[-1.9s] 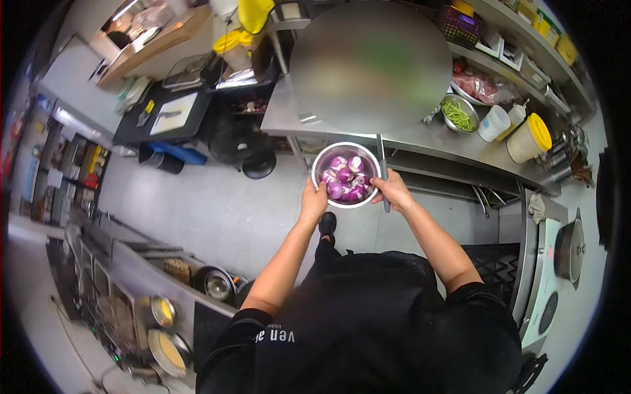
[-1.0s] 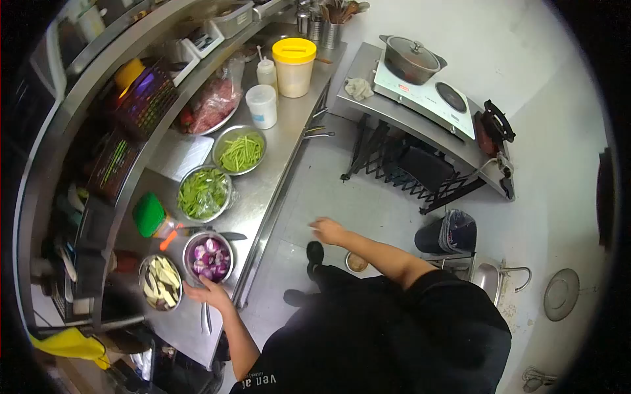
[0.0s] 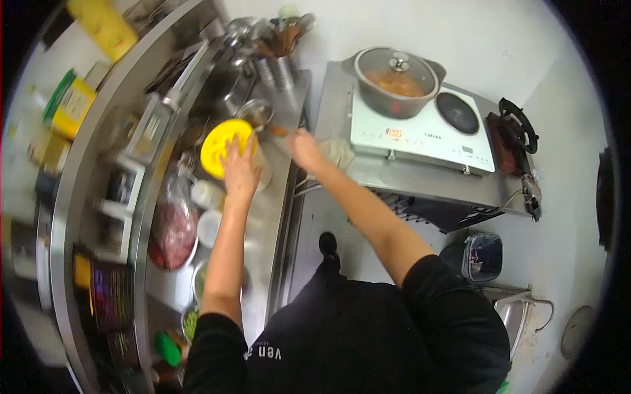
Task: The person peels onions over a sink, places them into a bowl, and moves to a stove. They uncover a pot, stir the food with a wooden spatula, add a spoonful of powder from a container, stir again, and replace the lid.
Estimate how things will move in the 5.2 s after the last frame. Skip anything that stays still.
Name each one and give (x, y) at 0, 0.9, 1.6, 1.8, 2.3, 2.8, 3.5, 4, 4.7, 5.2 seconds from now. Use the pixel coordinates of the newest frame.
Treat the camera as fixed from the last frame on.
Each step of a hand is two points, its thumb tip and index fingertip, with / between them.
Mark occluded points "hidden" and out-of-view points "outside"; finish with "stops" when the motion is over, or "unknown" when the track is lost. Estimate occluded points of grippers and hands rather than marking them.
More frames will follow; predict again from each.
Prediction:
wooden spatula: (279, 131) (406, 55) (520, 116) (530, 127) (564, 143) (565, 222) (566, 205) (476, 75) (420, 73) (420, 93)
off-white cloth: (337, 152) (338, 152) (402, 63) (404, 61) (498, 97) (529, 116) (531, 114) (380, 49) (346, 78) (347, 77)
glass pot lid: (396, 72) (396, 72) (403, 74) (405, 73) (492, 106) (523, 122) (527, 120) (514, 96) stops
left hand: (257, 164)/(250, 133) (335, 150)/(339, 134) (409, 65)/(405, 49) (413, 61)/(406, 47) (504, 99)/(500, 82) (533, 119)/(531, 105) (535, 110)/(532, 98) (390, 46)/(376, 35) (348, 66)/(335, 68) (349, 65)/(341, 66)
right hand: (285, 144)/(291, 142) (430, 85)/(424, 81) (522, 141)/(517, 145) (533, 152)/(527, 155) (560, 167)/(552, 168) (556, 240)/(551, 239) (557, 225)/(553, 223) (502, 99)/(500, 94) (432, 75)/(436, 76) (439, 97)/(438, 99)

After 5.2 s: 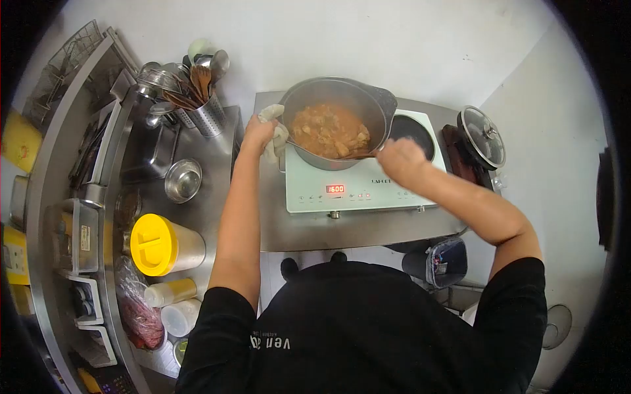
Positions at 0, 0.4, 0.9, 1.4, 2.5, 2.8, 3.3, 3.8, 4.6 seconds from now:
wooden spatula: (365, 155) (340, 130) (347, 146) (328, 92) (366, 118) (361, 153) (340, 113) (354, 105) (363, 96)
right hand: (389, 161)/(388, 159) (363, 137)/(362, 135) (375, 155)/(376, 157) (353, 90)/(352, 90) (396, 107)/(399, 106) (389, 152)/(392, 152) (369, 123)/(369, 124) (375, 103)/(375, 106) (378, 94)/(378, 95)

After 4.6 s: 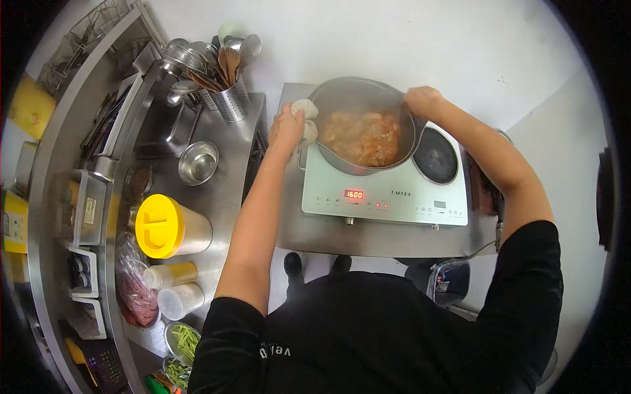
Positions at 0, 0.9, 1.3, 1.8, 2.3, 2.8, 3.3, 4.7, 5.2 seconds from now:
wooden spatula: (396, 103) (415, 130) (375, 163) (364, 130) (402, 106) (384, 121) (391, 104) (383, 111) (386, 122)
right hand: (413, 104)/(413, 105) (437, 126)/(439, 124) (403, 169)/(403, 170) (382, 144)/(382, 143) (422, 111)/(424, 111) (422, 126)/(421, 129) (414, 104)/(413, 105) (414, 106)/(415, 108) (428, 121)/(430, 121)

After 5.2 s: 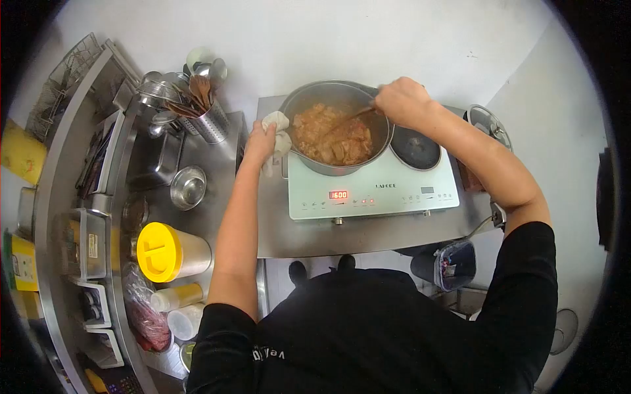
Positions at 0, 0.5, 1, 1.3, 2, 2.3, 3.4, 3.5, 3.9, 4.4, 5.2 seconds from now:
wooden spatula: (351, 120) (364, 97) (370, 147) (354, 111) (334, 123) (358, 101) (383, 138) (375, 144) (352, 115) (355, 148) (357, 146)
right hand: (392, 110)/(394, 110) (372, 93)/(374, 92) (370, 139)/(377, 147) (379, 104)/(384, 104) (367, 134)/(366, 135) (387, 107)/(388, 109) (402, 130)/(408, 138) (389, 136)/(395, 146) (378, 104)/(382, 109) (383, 151)/(383, 153) (390, 157)/(391, 158)

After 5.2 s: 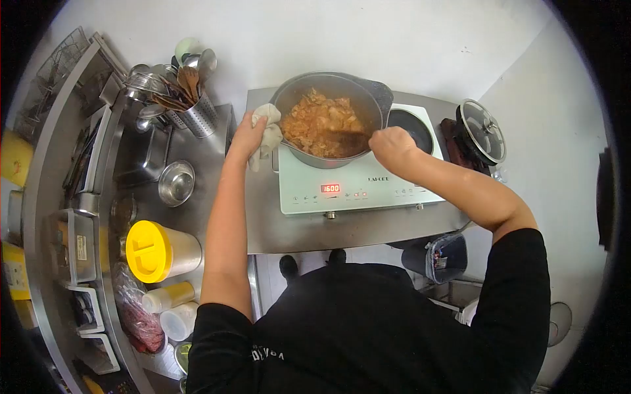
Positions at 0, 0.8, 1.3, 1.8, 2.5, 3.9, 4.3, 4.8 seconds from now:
wooden spatula: (351, 139) (359, 146) (354, 91) (341, 105) (369, 107) (326, 129) (358, 97) (317, 106)
right hand: (385, 150)/(385, 151) (362, 143)/(368, 151) (390, 86)/(391, 88) (374, 94)/(377, 96) (390, 99)/(394, 102) (351, 137)/(354, 138) (383, 101)/(383, 103) (343, 99)/(343, 99)

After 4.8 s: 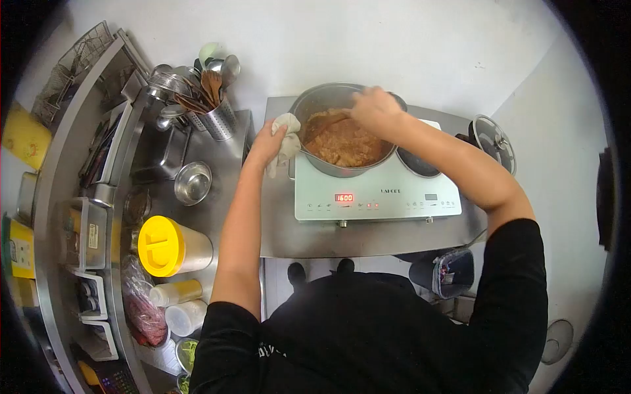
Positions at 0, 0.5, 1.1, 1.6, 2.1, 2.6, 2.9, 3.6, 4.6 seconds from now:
wooden spatula: (335, 117) (391, 131) (373, 118) (354, 160) (367, 115) (356, 123) (380, 139) (353, 133) (370, 166)
off-white cloth: (288, 135) (288, 135) (286, 135) (286, 135) (287, 135) (287, 136) (287, 135) (283, 217) (268, 243)
left hand: (286, 124)/(277, 117) (284, 122)/(274, 117) (285, 123)/(277, 117) (285, 123)/(275, 117) (286, 125)/(274, 117) (284, 124)/(273, 118) (287, 122)/(276, 115) (284, 214)/(277, 210) unknown
right hand: (360, 111)/(360, 111) (411, 126)/(418, 132) (404, 110)/(405, 108) (380, 166)/(379, 164) (404, 119)/(404, 119) (389, 128)/(388, 128) (416, 136)/(415, 137) (360, 144)/(358, 135) unknown

